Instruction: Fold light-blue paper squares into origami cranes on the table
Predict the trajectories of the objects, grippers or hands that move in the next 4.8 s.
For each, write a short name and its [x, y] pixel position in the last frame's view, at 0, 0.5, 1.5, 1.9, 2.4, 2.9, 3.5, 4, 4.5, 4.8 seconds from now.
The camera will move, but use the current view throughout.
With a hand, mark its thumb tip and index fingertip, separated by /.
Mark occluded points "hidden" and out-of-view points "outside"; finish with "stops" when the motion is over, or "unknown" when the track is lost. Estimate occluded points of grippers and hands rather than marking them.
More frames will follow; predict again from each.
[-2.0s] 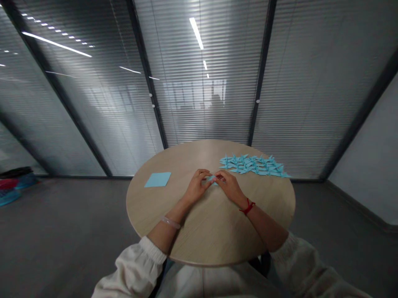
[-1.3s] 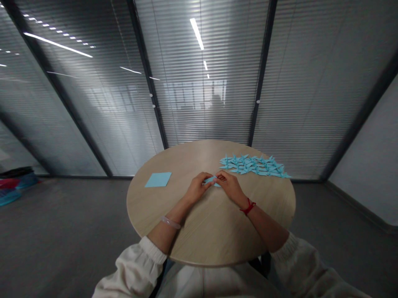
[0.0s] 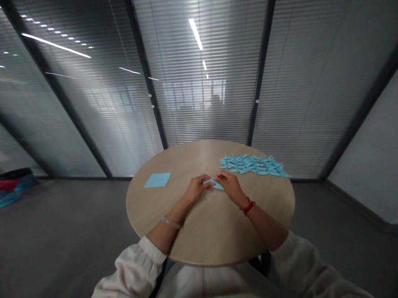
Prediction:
light-blue folded origami paper: [214, 184] [216, 186] [213, 183] [213, 182] [211, 187] [212, 185] [211, 181] [209, 181] [211, 175] [212, 173]
left hand: [215, 184]/[213, 185] [215, 183]/[214, 189] [217, 187]/[215, 191] [214, 183]/[212, 190] [213, 181]/[212, 183] [212, 180]/[211, 182] [211, 178]/[209, 183] [208, 175]/[206, 182] stops
right hand: [214, 178]/[215, 180] [215, 179]/[216, 181] [213, 181]/[214, 185] [213, 181]/[213, 184] [211, 185]/[214, 189] [213, 188]/[215, 192] [212, 183]/[215, 190] [213, 179]/[214, 188] [217, 175]/[217, 185] [220, 173]/[220, 182]

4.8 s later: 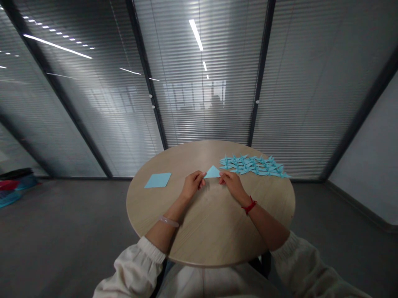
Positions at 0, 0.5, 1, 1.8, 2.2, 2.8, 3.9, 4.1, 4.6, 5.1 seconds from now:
light-blue folded origami paper: [213, 173] [212, 172] [213, 172] [213, 182] [212, 182] [215, 183] [215, 182] [214, 182] [212, 180] [211, 181]
left hand: [207, 173]/[204, 182] [209, 178]/[207, 169] [210, 178]/[209, 171] [212, 178]/[214, 175] [210, 177]/[212, 175] [211, 178]/[212, 174] [212, 180]/[212, 173] [212, 181]/[211, 172] [212, 179]/[210, 174] [210, 178]/[209, 176]
right hand: [221, 173]/[220, 183] [222, 173]/[220, 181] [220, 174]/[219, 179] [217, 177]/[214, 175] [216, 178]/[211, 173] [217, 178]/[213, 177] [216, 179]/[214, 178] [213, 181]/[212, 179] [212, 187]/[208, 177] [217, 180]/[210, 177]

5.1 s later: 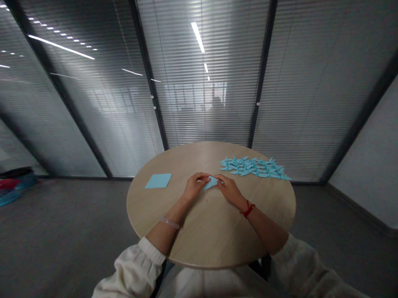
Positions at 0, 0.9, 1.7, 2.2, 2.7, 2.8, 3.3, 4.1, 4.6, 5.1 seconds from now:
light-blue folded origami paper: [211, 182] [212, 181] [212, 179] [211, 177] [211, 176] [211, 176] [215, 178] [223, 179] [219, 176] [209, 171]
left hand: [211, 179]/[210, 178] [211, 181]/[210, 179] [208, 176]/[209, 170] [213, 181]/[212, 174] [212, 180]/[213, 175] [213, 180]/[213, 176] [212, 181]/[212, 176] [216, 184]/[215, 184] [213, 181]/[219, 176] [208, 174]/[210, 176]
right hand: [218, 182]/[211, 179] [215, 181]/[215, 185] [219, 178]/[215, 174] [219, 178]/[214, 173] [214, 181]/[213, 174] [215, 180]/[213, 175] [221, 175]/[216, 176] [226, 174]/[225, 173] [224, 176]/[219, 174] [215, 185]/[206, 181]

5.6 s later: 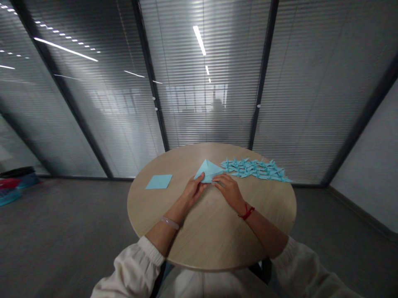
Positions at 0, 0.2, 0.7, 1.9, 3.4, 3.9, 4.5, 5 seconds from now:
left hand: [206, 174]/[208, 175] [205, 173]/[208, 174] [209, 175]/[213, 177] [213, 181]/[208, 173] [201, 171]/[203, 175] [203, 172]/[204, 176] [212, 180]/[211, 178] [205, 174]/[204, 175]
right hand: [214, 183]/[211, 182] [214, 181]/[215, 182] [216, 180]/[220, 182] [214, 182]/[222, 168] [214, 183]/[219, 175] stops

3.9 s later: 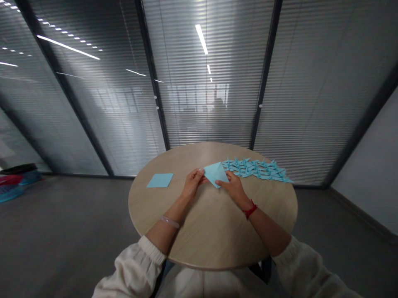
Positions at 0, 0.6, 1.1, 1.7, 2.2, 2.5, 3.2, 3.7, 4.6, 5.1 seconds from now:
left hand: [205, 171]/[205, 175] [214, 179]/[212, 176] [206, 173]/[205, 174] [204, 172]/[203, 173] [212, 177]/[205, 182] [215, 181]/[213, 181] [216, 181]/[212, 187] [217, 183]/[213, 189] [218, 185]/[217, 194] [209, 174]/[212, 177]

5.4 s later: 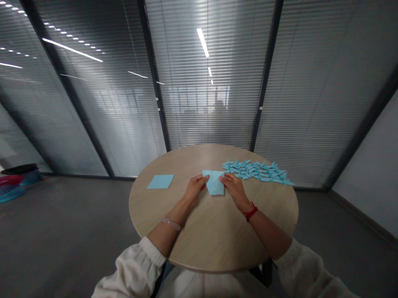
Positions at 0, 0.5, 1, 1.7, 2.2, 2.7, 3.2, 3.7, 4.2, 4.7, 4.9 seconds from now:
light-blue folded origami paper: [215, 182] [213, 184] [210, 184] [207, 184] [211, 188] [211, 188] [211, 189] [213, 193] [213, 195] stops
right hand: [220, 178]/[221, 176] [221, 179]/[217, 176] [217, 185]/[209, 182] [214, 188]/[207, 183] [213, 185]/[216, 192] [213, 188]/[214, 194] [212, 188]/[213, 193] [210, 192]/[214, 197] [210, 193]/[213, 197] [210, 195]/[213, 199] [209, 197]/[213, 200]

